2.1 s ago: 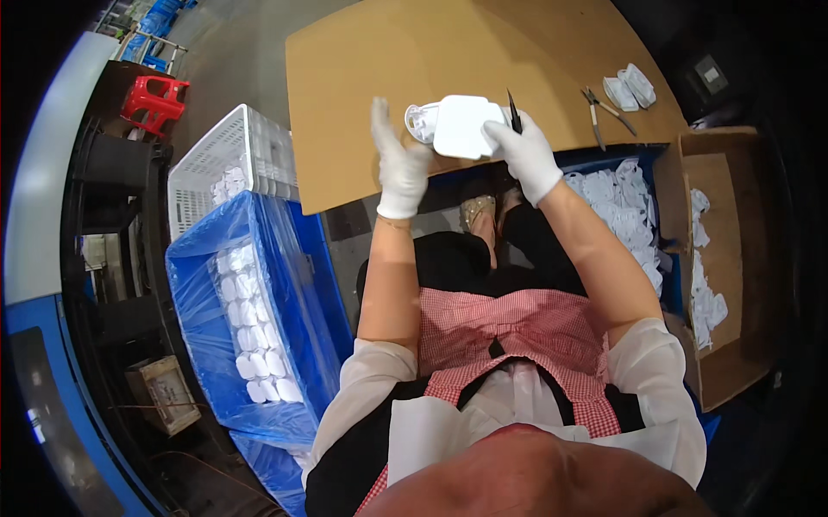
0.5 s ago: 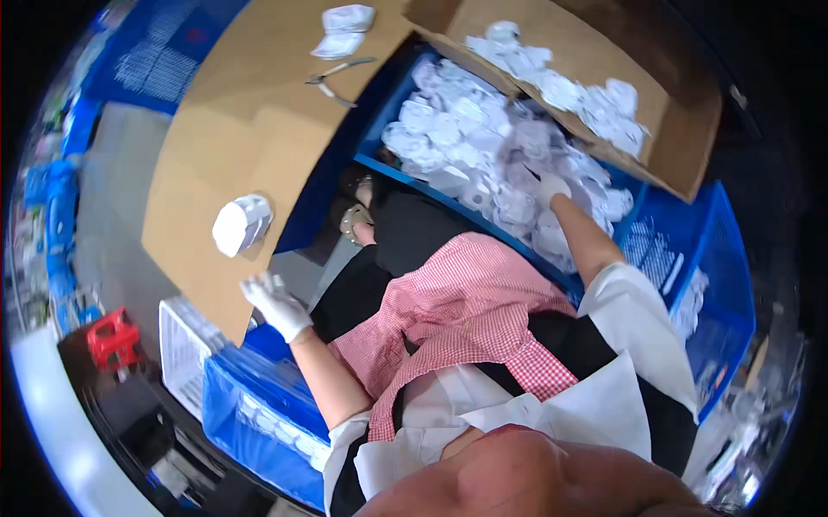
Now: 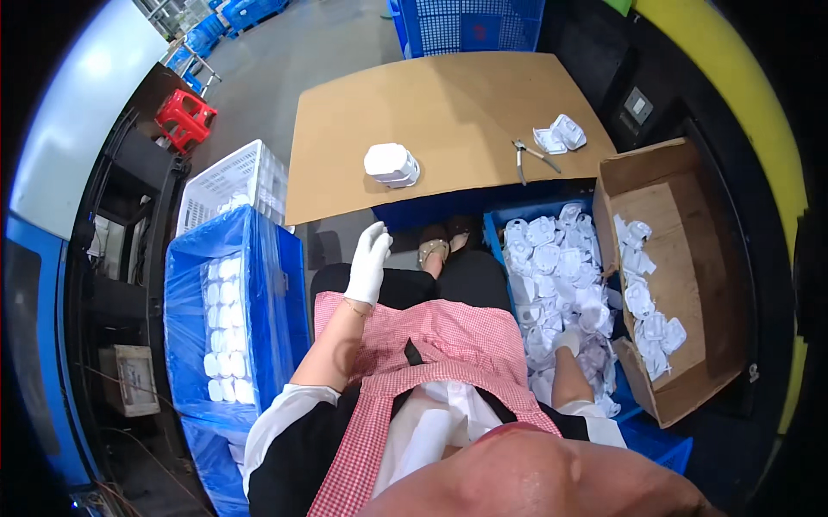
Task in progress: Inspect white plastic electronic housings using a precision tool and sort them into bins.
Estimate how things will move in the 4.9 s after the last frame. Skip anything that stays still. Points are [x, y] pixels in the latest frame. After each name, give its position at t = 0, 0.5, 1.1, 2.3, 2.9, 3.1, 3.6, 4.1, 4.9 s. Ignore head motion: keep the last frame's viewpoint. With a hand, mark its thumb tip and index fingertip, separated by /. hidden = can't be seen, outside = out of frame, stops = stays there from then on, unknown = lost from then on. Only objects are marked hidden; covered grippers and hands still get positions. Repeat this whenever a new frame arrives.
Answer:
black precision knife: hidden hidden hidden [378, 311] [383, 311] [383, 311] [380, 308] [387, 300] [455, 279]
white plastic housing: hidden hidden [529, 330] [374, 296] [377, 295] [377, 295] [373, 295] [375, 290] [391, 295]
left hand: [383, 235]/[381, 223] [376, 242]/[382, 233] [476, 339]/[493, 265] [404, 329]/[368, 255] [410, 330]/[367, 256] [412, 331]/[368, 256] [406, 324]/[362, 260] [411, 322]/[357, 255] [398, 331]/[387, 249]
right hand: [561, 333]/[564, 330] [562, 322]/[563, 323] [555, 306]/[550, 295] [405, 328]/[391, 301] [408, 329]/[393, 302] [408, 329]/[394, 302] [408, 327]/[395, 299] [416, 319]/[400, 290] [428, 285]/[434, 263]

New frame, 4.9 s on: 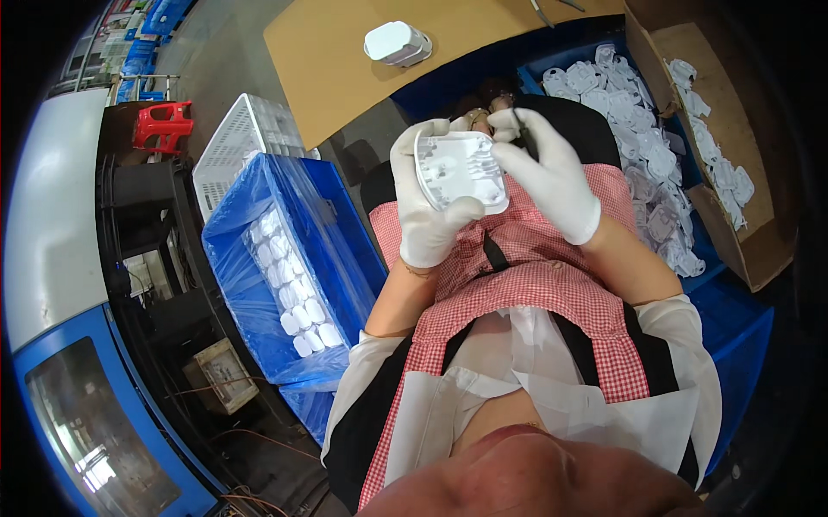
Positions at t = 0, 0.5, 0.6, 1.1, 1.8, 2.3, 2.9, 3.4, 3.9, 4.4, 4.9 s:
black precision knife: [525, 136] [505, 94] [492, 73] [414, 20] hidden hidden [576, 219] [532, 165] [526, 156] [540, 152] [499, 186]
white plastic housing: [461, 172] [449, 127] [437, 106] [388, 44] stops
white plastic housing: hidden hidden hidden hidden hidden hidden [543, 161] [456, 197] [475, 217] [473, 194] [410, 200]
left hand: [486, 214]/[433, 123] [433, 128]/[415, 101] [416, 109]/[402, 88] [365, 43]/[366, 43] [371, 102]/[367, 101] [418, 119]/[418, 108] [537, 173]/[532, 111] [487, 248]/[429, 131] [390, 183]/[503, 173] [505, 242]/[452, 146] [363, 226]/[424, 141]
right hand: [497, 150]/[493, 124] [480, 106]/[472, 109] [463, 84]/[455, 85] [400, 24]/[406, 27] [639, 170]/[645, 170] [604, 170]/[615, 182] [561, 202]/[560, 176] [501, 186]/[489, 152] [494, 171]/[486, 158] [516, 164]/[503, 154] [523, 200]/[493, 166]

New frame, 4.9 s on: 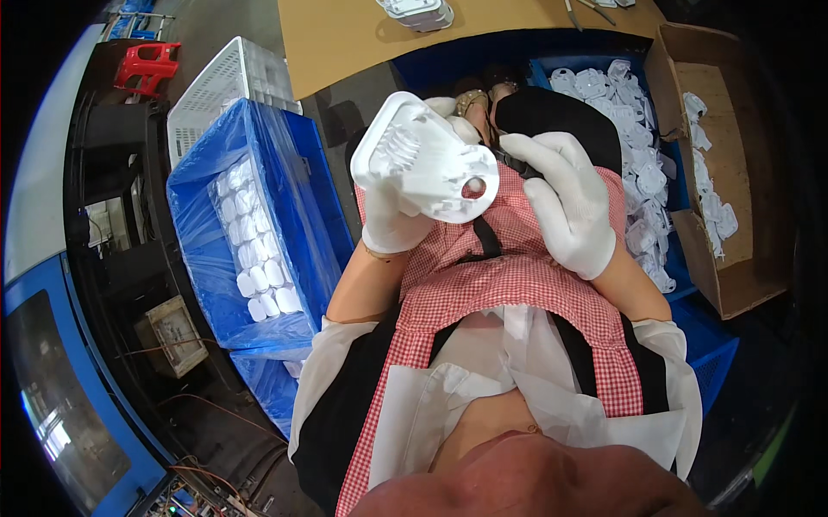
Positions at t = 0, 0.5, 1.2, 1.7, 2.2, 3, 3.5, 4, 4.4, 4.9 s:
black precision knife: [517, 164] [489, 207] [483, 204] [489, 181] [511, 190] [551, 135] [562, 124] [550, 91] [519, 65] outside
white plastic housing: [424, 159] [454, 177] [448, 174] [450, 171] [473, 173] [430, 147] [454, 151] [491, 89] [471, 75] [446, 9]
left hand: [372, 176]/[446, 101] [363, 122]/[478, 123] [352, 121]/[480, 121] [358, 122]/[481, 118] [434, 141]/[500, 131] [340, 127]/[459, 106] [390, 117]/[484, 112] [458, 113]/[469, 95] [467, 79]/[483, 70] [450, 17]/[443, 14]
right hand: [539, 184]/[516, 142] [523, 214]/[495, 185] [519, 212]/[492, 185] [525, 196]/[496, 168] [496, 210]/[494, 193] [522, 143]/[539, 143] [525, 131]/[519, 99] [515, 97]/[511, 88] [494, 74]/[485, 59] outside

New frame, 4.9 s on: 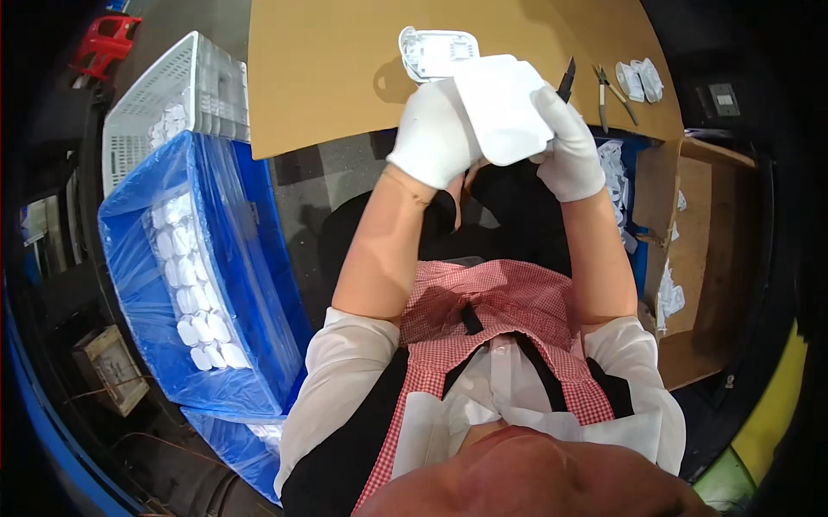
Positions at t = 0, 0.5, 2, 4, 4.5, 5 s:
black precision knife: [567, 83] [520, 35] hidden hidden hidden hidden
white plastic housing: [505, 109] [439, 42] [453, 47] stops
left hand: [494, 107]/[482, 94] [470, 91]/[405, 17] [294, 45]/[271, 47] unknown
right hand: [539, 90]/[509, 80] [489, 33]/[481, 41] [621, 259]/[620, 260] [546, 303]/[555, 299] [549, 293]/[560, 288] [545, 283]/[554, 279]

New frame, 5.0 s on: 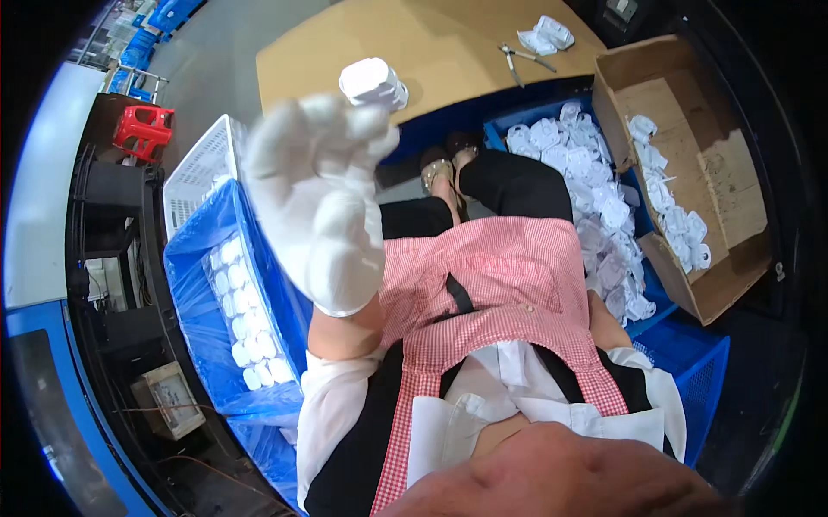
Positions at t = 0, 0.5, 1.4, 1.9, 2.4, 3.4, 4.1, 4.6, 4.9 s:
black precision knife: hidden hidden hidden hidden [566, 191] [537, 163] [483, 213] [472, 222] [478, 226]
white plastic housing: hidden hidden hidden [639, 228] [480, 159] [448, 201] [434, 181] [443, 186] [448, 189]
left hand: [333, 197]/[288, 105] [215, 216]/[121, 153] unknown
right hand: [576, 275]/[586, 271] [608, 281]/[619, 275] [615, 257]/[626, 250] [661, 215]/[653, 213] [515, 185]/[519, 127] [499, 168]/[490, 152] [506, 223]/[487, 179] [503, 233]/[475, 201] [507, 234]/[477, 203]

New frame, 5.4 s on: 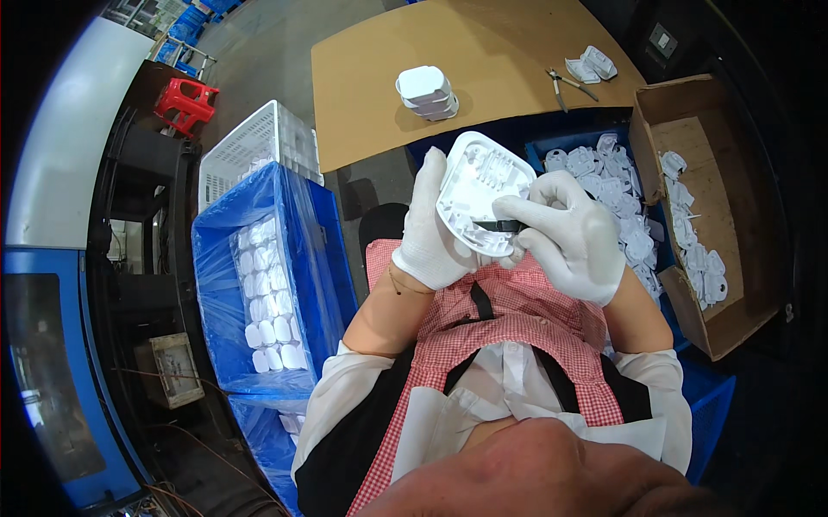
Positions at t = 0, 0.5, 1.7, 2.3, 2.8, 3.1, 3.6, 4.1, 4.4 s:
black precision knife: [503, 226] hidden [489, 220] [513, 202] [568, 200] [556, 194] [554, 161] [599, 189] [614, 200]
white plastic housing: [484, 193] [481, 192] [460, 187] [462, 185] [469, 172] [485, 183] [457, 132] [409, 90] [398, 91]
left hand: [426, 149]/[507, 152] [423, 149]/[504, 152] [385, 167]/[471, 144] [387, 161]/[488, 147] [445, 182]/[459, 123] [481, 218]/[445, 121] [438, 130]/[439, 111] [407, 76]/[412, 72] [399, 77]/[402, 76]

